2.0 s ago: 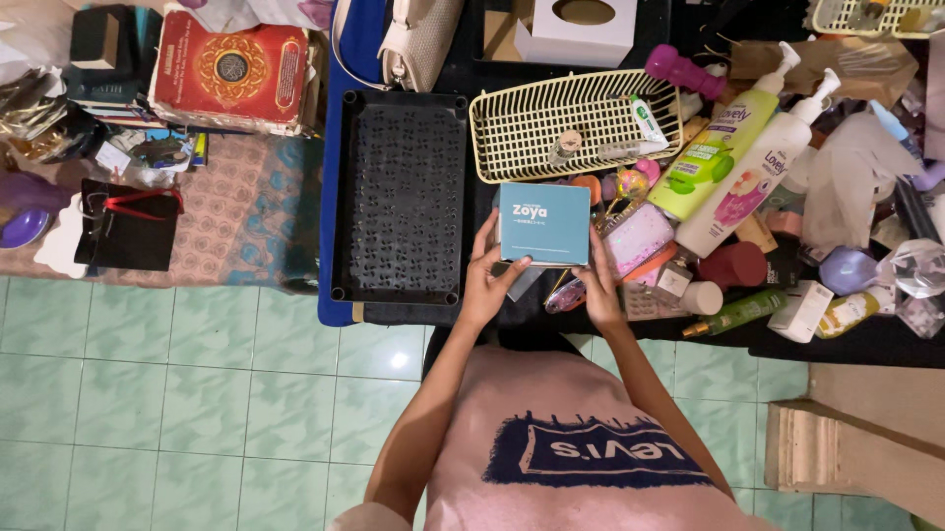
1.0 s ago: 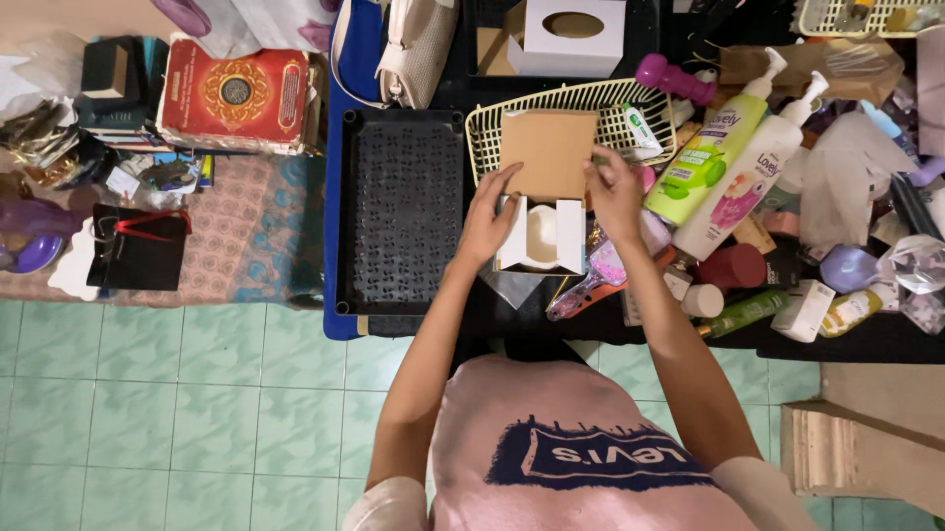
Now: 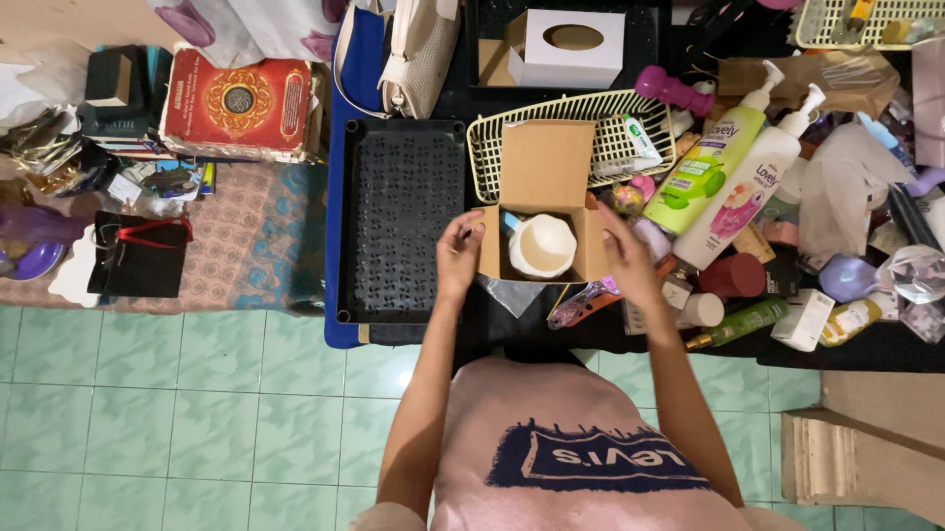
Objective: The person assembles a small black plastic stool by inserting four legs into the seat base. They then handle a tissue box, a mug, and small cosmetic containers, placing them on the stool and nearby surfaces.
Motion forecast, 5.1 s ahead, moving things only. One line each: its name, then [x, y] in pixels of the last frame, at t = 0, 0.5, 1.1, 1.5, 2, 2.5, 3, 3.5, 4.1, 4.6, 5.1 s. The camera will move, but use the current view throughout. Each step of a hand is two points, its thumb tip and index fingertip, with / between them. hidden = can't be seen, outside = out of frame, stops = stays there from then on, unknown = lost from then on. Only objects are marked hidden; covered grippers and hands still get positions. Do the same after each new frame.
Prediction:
teal Zoya cardboard box: [542, 236] [542, 237] [539, 233] [543, 236] [554, 234] [546, 227] [546, 227] [546, 227] [546, 227] [554, 240] [587, 114]
white mug with blue handle: [542, 246] [542, 246] [535, 242] [544, 244] [559, 237] [478, 176] [431, 170] [438, 170] [429, 173] stops
left hand: [482, 224]/[480, 210] [485, 230]/[485, 223] [495, 249]/[481, 218] [501, 249]/[486, 220] [507, 247]/[494, 219] [465, 211]/[439, 181] [421, 186]/[412, 181] [426, 181]/[410, 185] [419, 230]/[413, 221] [500, 269]/[500, 247] [503, 239]/[498, 212]
right hand: [602, 242]/[603, 204] [593, 242]/[594, 215] [529, 274]/[531, 260] [532, 272]/[538, 259] [549, 276]/[552, 261] [480, 226]/[476, 212] [523, 188]/[516, 175] [612, 216]/[612, 206] [637, 255]/[635, 241] [617, 252]/[609, 246] [653, 139]/[648, 133]

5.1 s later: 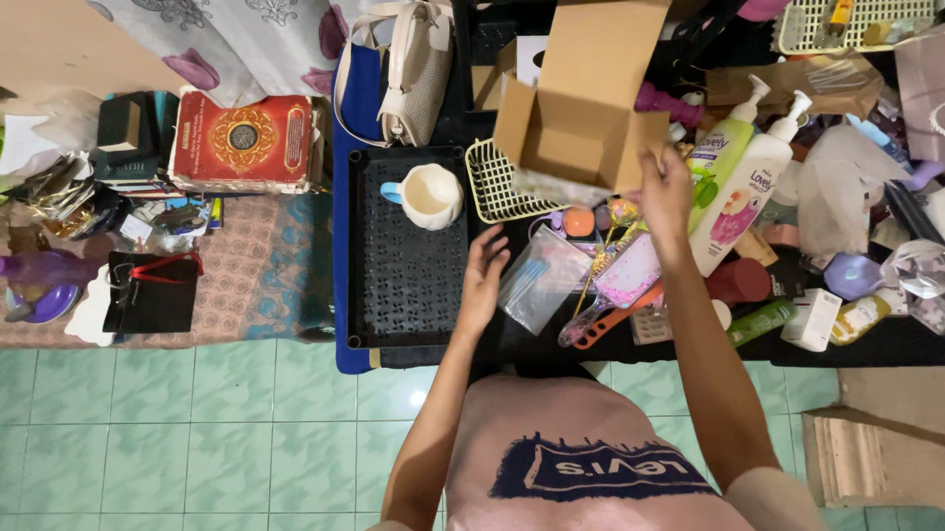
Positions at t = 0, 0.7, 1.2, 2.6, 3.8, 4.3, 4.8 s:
teal Zoya cardboard box: [576, 130] [514, 114] [533, 133] [533, 82] stops
small clear glass bottle: hidden hidden hidden [536, 249] [495, 247] [502, 254] [504, 256]
small beige bottle cap: hidden hidden hidden [569, 219] [514, 236] stops
left hand: [503, 254]/[497, 228] [508, 261]/[499, 238] [520, 210]/[480, 173] [537, 273]/[528, 257] [503, 252]/[495, 232] [513, 263]/[511, 235] [528, 265]/[522, 242]
right hand: [643, 149]/[637, 142] [574, 131]/[569, 129] [579, 192]/[577, 157] [562, 225]/[561, 214] [502, 247]/[508, 228] [510, 247]/[515, 239] [516, 245]/[525, 253]

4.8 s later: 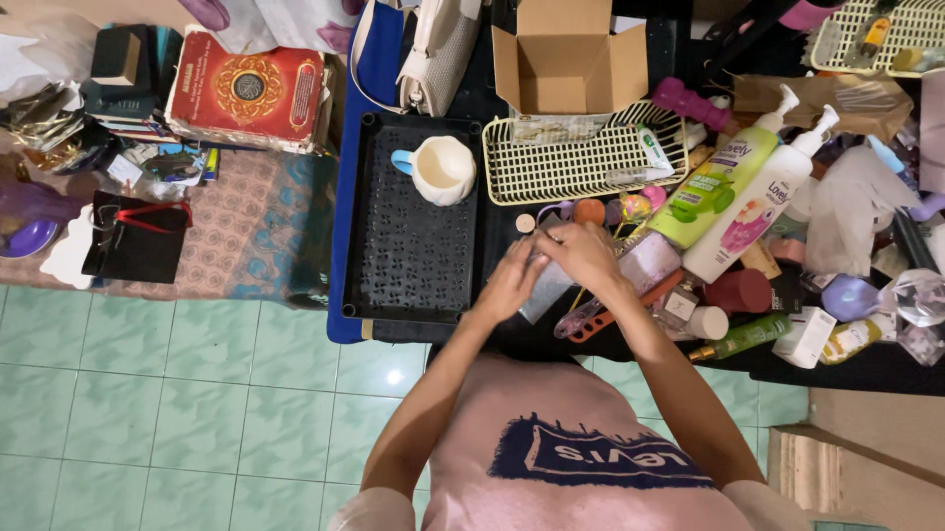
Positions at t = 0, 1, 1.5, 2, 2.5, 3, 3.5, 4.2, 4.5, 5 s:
small clear glass bottle: [514, 246] [518, 250] [503, 235] [501, 227] stops
clear zip bag with blue items: [546, 289] [546, 289] [546, 289] [546, 289] [555, 283] [565, 275] [742, 307] [807, 230] [773, 251] [773, 251]
left hand: [545, 258]/[540, 234] [535, 261]/[522, 236] [518, 245]/[507, 220] [516, 263]/[503, 246] [537, 306]/[526, 263] [535, 288]/[525, 256] [656, 300]/[643, 256] [697, 281]/[673, 228] [695, 274]/[665, 225] [744, 289]/[714, 231]
right hand: [535, 236]/[542, 246] [530, 247]/[534, 234] [534, 226]/[532, 219] [539, 243]/[539, 233] [544, 260]/[539, 248] [599, 284]/[608, 263] [760, 326]/[772, 316] [847, 242]/[929, 219] [770, 296]/[811, 257] [790, 308]/[799, 255]

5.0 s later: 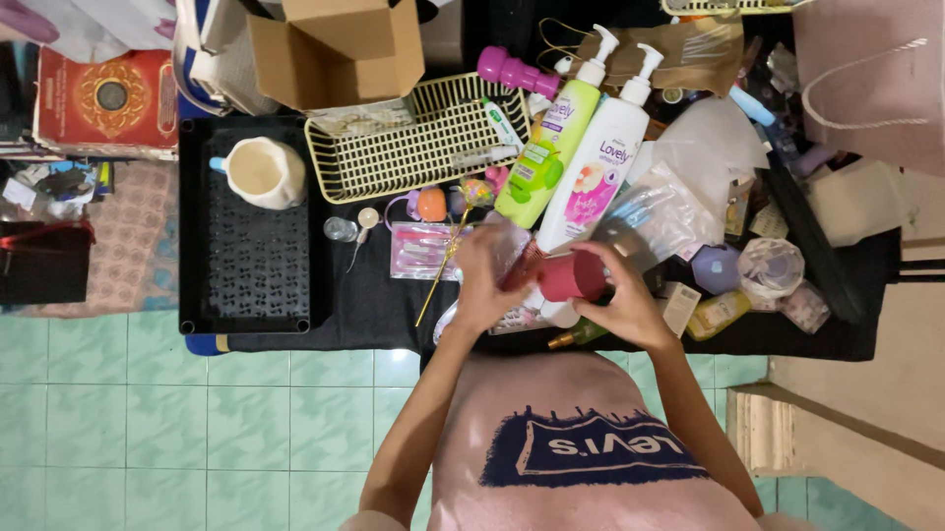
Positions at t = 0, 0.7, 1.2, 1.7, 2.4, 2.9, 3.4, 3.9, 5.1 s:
dark red cosmetic jar: [564, 277] [463, 268] [415, 285] [407, 297] [435, 314] [419, 299] [418, 288] [406, 296] [326, 280]
dark red round lid: [589, 274] [465, 251] [415, 272] [416, 285] [441, 301] [420, 272] [416, 270] [388, 261] [374, 272]
left hand: [541, 285]/[503, 226] [466, 295]/[425, 250] [416, 303]/[375, 271] [401, 324]/[374, 276] [417, 351]/[422, 300] [383, 292]/[414, 261] [404, 298]/[401, 259] [389, 330]/[376, 271] [344, 299]/[301, 269]
right hand: [573, 304]/[575, 247] [441, 278]/[435, 239] [384, 289]/[375, 260] [362, 305]/[359, 284] [385, 263]/[391, 291] [377, 307]/[362, 275] [393, 287]/[380, 267] [367, 259]/[364, 249] [370, 277]/[366, 247]

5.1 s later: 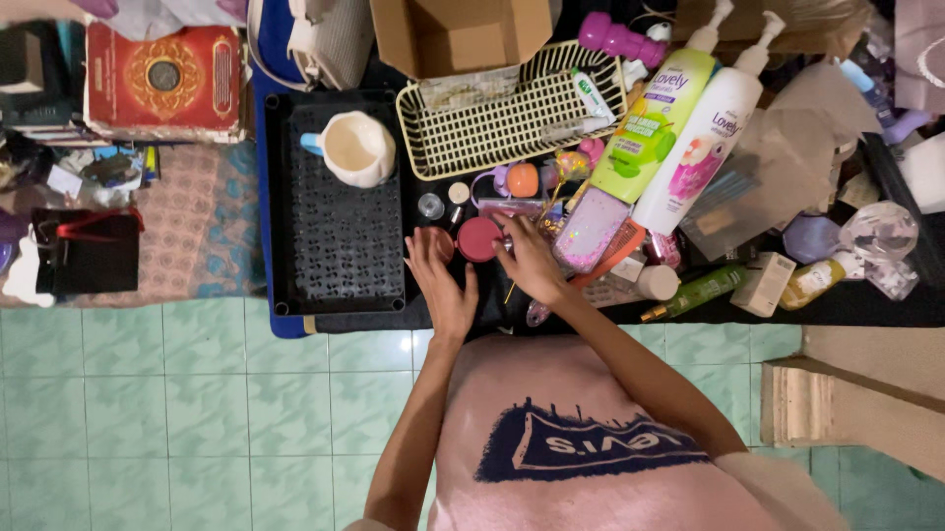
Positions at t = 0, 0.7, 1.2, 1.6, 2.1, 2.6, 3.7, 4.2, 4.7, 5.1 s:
dark red round lid: [478, 239] [498, 235] stops
small white cream jar: [654, 282] [654, 282] [664, 273] [679, 264] [685, 270] [710, 274] [744, 249] [759, 249] [763, 245] [773, 244]
small white round lid: [663, 282] [663, 282] [677, 271] [683, 250] [695, 261] [725, 265] [764, 243] [780, 242] [782, 238] [789, 237]
left hand: [467, 262]/[432, 230] [646, 317]/[659, 293] [664, 282]/[662, 247] [711, 292]/[693, 243] [713, 291]/[709, 243] [736, 296]/[732, 229] [746, 272]/[750, 221] [753, 273]/[753, 223] [746, 269]/[734, 221] [748, 271]/[732, 222]
right hand: [494, 241]/[494, 208] [726, 286]/[726, 256] [685, 289]/[699, 254] [708, 278]/[719, 237] [724, 276]/[730, 247] [743, 274]/[743, 253] [770, 258]/[782, 214] [776, 262]/[780, 219] [771, 261]/[794, 206] [779, 265]/[796, 205]

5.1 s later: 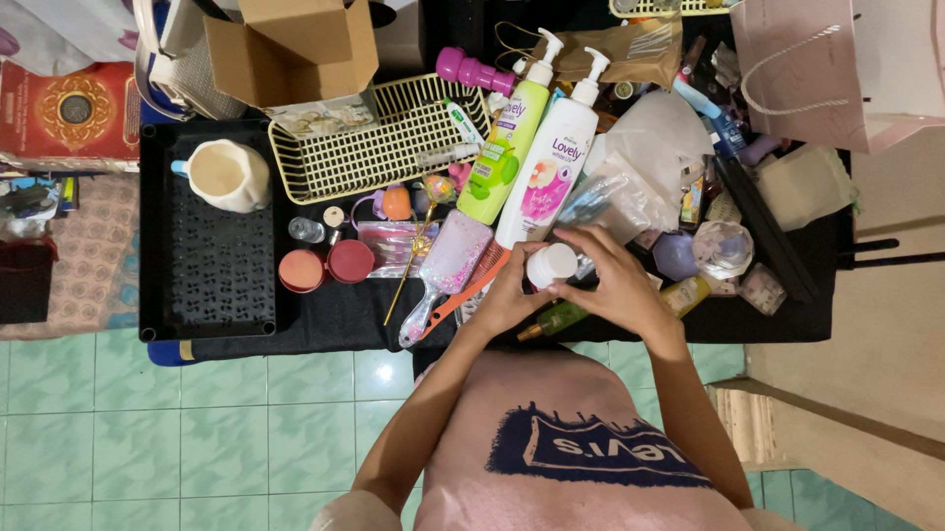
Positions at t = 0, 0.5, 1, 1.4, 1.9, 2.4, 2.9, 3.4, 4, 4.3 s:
small white cream jar: [546, 268] [551, 275] [537, 276] [408, 313] [265, 352] [260, 345] [315, 399] [315, 399] hidden hidden
small white round lid: [560, 261] [572, 267] [567, 262] [458, 306] [304, 350] [304, 337] [358, 387] [358, 387] hidden hidden
left hand: [561, 293]/[544, 247] [562, 300]/[553, 248] [552, 302]/[542, 253] [450, 327]/[434, 285] [338, 347]/[310, 320] [340, 346]/[295, 314] [453, 392]/[458, 383] [592, 477]/[602, 459] [775, 343]/[787, 329] [806, 266]/[785, 227]
right hand: [554, 288]/[560, 231] [570, 292]/[552, 249] [570, 278]/[563, 242] [485, 313]/[486, 278] [359, 351]/[358, 318] [357, 336]/[357, 302] [490, 372]/[502, 354] [679, 470]/[683, 456] [840, 408]/[835, 396] [882, 330]/[875, 313]

